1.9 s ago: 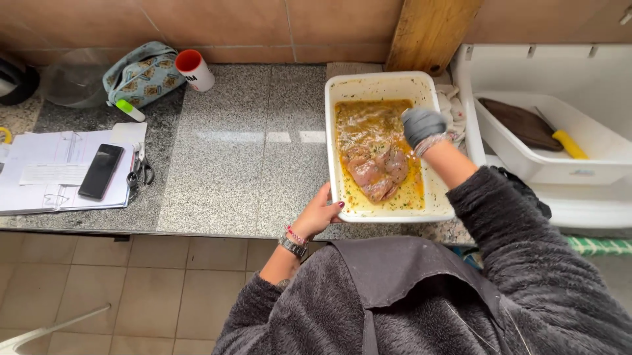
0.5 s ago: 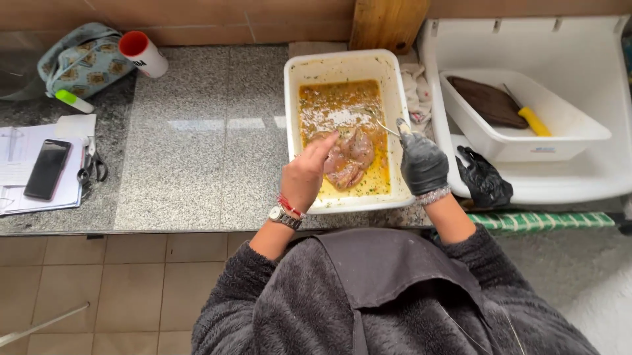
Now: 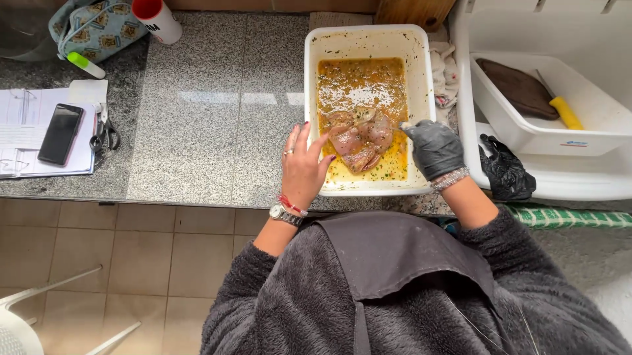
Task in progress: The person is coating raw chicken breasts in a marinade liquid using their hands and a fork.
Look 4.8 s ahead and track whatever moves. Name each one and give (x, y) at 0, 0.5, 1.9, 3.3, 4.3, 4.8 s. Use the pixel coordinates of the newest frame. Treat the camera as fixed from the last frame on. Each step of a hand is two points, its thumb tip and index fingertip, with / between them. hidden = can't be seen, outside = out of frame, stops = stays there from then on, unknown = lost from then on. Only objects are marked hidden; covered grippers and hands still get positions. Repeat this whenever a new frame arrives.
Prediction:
metal fork: (397, 126) (385, 109) (387, 116) (402, 121) (392, 164) (409, 122)
small white plastic tray: hidden hidden outside (249, 97) (276, 100) (276, 100)
clump of marinated chicken: (360, 139) (355, 134) (347, 121) (349, 124) (363, 169) (370, 166)
raw chicken fillet: hidden hidden outside (253, 124) (279, 107) (366, 113)
left hand: (332, 155)/(326, 133) (340, 161)/(318, 128) (339, 153)/(340, 152) (286, 149)/(288, 146) (283, 98)/(278, 104) (371, 91)/(354, 99)
right hand: (410, 135)/(408, 133) (392, 110)/(394, 116) (410, 127)/(415, 125) (422, 133)/(427, 130) (403, 160)/(404, 162) (429, 122)/(428, 126)

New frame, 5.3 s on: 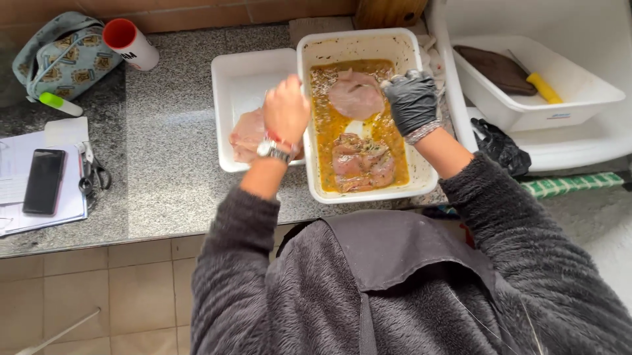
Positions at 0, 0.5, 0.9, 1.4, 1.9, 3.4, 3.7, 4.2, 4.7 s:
metal fork: (383, 87) (351, 112) (395, 86) (393, 99) (423, 96) (403, 101) (394, 80) (365, 98) (423, 82)
raw chicken fillet: (355, 95) (330, 106) (345, 92) (366, 106) (404, 123) (410, 140) stops
raw chicken fillet: (253, 136) (253, 136) (271, 133) (295, 139) (289, 139) (376, 99) (379, 94) (339, 98) (375, 101)
left hand: (298, 95)/(300, 87) (296, 126)/(306, 114) (295, 156)/(299, 135) (293, 140)/(295, 136) (312, 146)/(309, 136) (344, 81)/(344, 75) (294, 117)/(298, 103) (314, 154)/(309, 138) (300, 142)/(300, 135)
right hand: (394, 92)/(392, 92) (357, 121)/(359, 110) (408, 99)/(409, 86) (404, 94)/(406, 102) (421, 111)/(427, 117) (414, 96)/(414, 102) (401, 82)/(401, 87) (377, 109)/(374, 99) (445, 81)/(436, 81)

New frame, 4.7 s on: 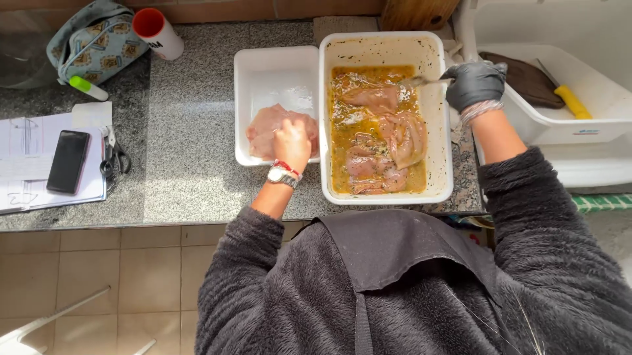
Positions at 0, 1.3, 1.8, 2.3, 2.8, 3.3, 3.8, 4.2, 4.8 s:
metal fork: (429, 81) (425, 89) (411, 67) (363, 98) (414, 64) (374, 86) (411, 118) (425, 98) (378, 80)
raw chicken fillet: (375, 97) (359, 132) (359, 132) (359, 132) (359, 132) (359, 132) (359, 132) (359, 132) hidden
raw chicken fillet: (280, 131) (372, 73) (375, 79) (349, 92) (360, 73) (352, 92) (386, 122) (367, 118) (367, 118)
raw chicken fillet: hidden (271, 123) (271, 123) (271, 123) (279, 124) (278, 128) (283, 98) (375, 75) (363, 76)
left hand: (298, 133)/(298, 126) (353, 53)/(349, 44) (303, 77)/(309, 62) (302, 137)/(291, 127) (299, 131)/(296, 123) (293, 136)/(288, 131) (285, 67)/(280, 76) (354, 56)/(349, 48) (277, 84)/(280, 76)
right hand: (451, 82)/(442, 81) (452, 95)/(439, 94) (412, 79)/(407, 74) (377, 105)/(373, 95) (435, 72)/(430, 65) (386, 86)/(388, 89) (427, 112)/(415, 118) (447, 90)/(441, 92) (391, 76)/(392, 81)

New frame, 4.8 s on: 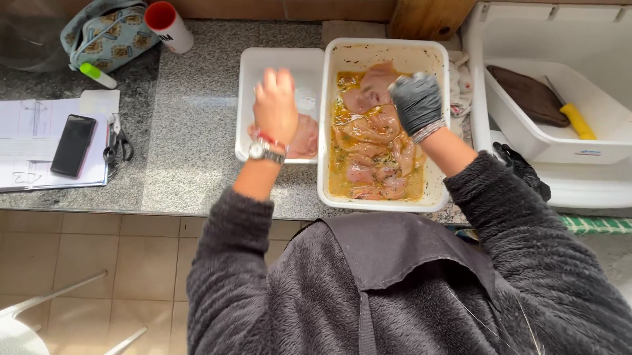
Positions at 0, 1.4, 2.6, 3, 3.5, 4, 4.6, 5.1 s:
metal fork: (387, 93) (385, 85) (429, 121) (405, 93) (386, 82) (370, 106) (432, 72) (389, 99)
raw chicken fillet: (371, 89) (357, 90) (385, 140) (376, 136) stops
raw chicken fillet: (290, 135) (281, 131) (355, 67) (378, 92) (376, 83) (363, 94) (374, 85) (367, 103)
left hand: (287, 92)/(290, 84) (302, 131)/(304, 128) (345, 44)/(336, 31) (353, 70)/(354, 63) (286, 104)/(285, 94) (301, 146)/(298, 133) (307, 131)/(311, 126) (289, 128)/(293, 129)
right hand: (400, 90)/(400, 95) (400, 82)/(400, 88) (436, 124)/(432, 129) (406, 104)/(405, 109) (390, 85)/(393, 90) (380, 107)/(383, 104) (451, 77)/(450, 70) (410, 93)/(406, 98)

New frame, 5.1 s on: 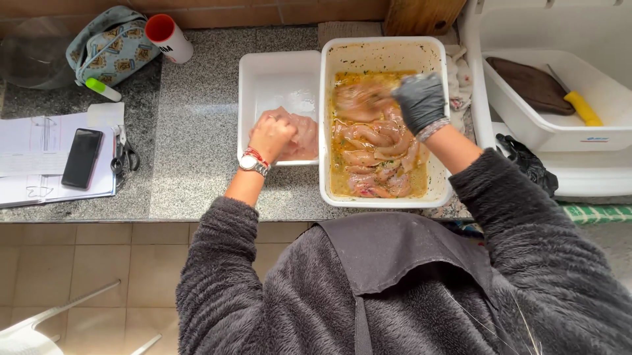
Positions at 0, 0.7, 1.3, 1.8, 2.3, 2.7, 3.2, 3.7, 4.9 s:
metal fork: (387, 95) (386, 152) (396, 118) (426, 91) (416, 139) (420, 143) (418, 118) (407, 143) (440, 137)
clump of marinated chicken: (378, 183) (379, 176) (367, 109) (349, 84) stops
raw chicken fillet: (362, 100) (361, 40) stops
raw chicken fillet: (288, 131) (277, 111) (345, 126) (387, 154) (377, 148) (375, 141) (375, 141) (369, 124) (367, 126)
left hand: (288, 128)/(293, 128) (270, 89)/(272, 87) (345, 91)/(335, 94) (383, 139)/(377, 130) (338, 135)/(343, 128) (351, 163)/(348, 145) (354, 150)/(351, 131) (325, 134)/(321, 114) (305, 136)/(304, 129)
right hand: (408, 88)/(404, 93) (408, 136)/(396, 141) (404, 104)/(405, 111) (446, 93)/(445, 97) (437, 137)/(437, 144) (440, 157)/(441, 151) (435, 135)/(437, 130) (427, 146)/(427, 146) (463, 141)/(467, 138)

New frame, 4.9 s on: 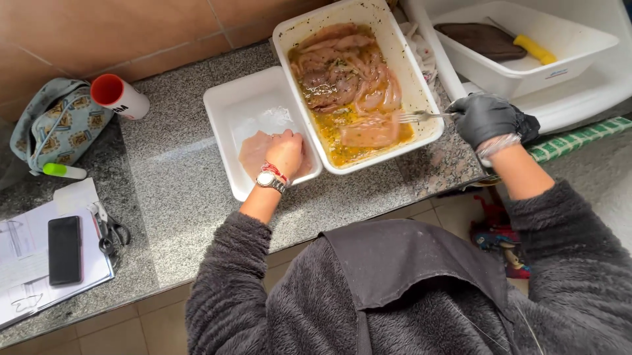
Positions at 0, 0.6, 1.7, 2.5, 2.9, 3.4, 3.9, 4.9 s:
metal fork: (431, 115) (396, 127) (401, 129) (399, 93) (406, 99) (425, 75) (404, 109) (409, 102)
small white plastic tray: (261, 132) (261, 132) (257, 133) (267, 143) (271, 151) (278, 148) stops
raw chicken fillet: (372, 131) (358, 145) (386, 153) (399, 119) (402, 118) (418, 111) stops
raw chicken fillet: (269, 155) (270, 158) (281, 157) (281, 171) (284, 164) (381, 111) (375, 128) (358, 121)
left hand: (299, 153)/(296, 146) (294, 153)/(300, 152) (277, 142)/(274, 141) (290, 162)/(287, 155) (273, 149)/(278, 146) (366, 106)/(361, 101) (334, 118)/(316, 108) (305, 153)/(300, 134)
right hand: (454, 113)/(457, 110) (407, 125)/(414, 131) (425, 128)/(417, 130) (405, 88)/(416, 94) (399, 95)/(412, 102) (434, 89)/(443, 95) (415, 107)/(420, 114) (424, 109)/(423, 100)

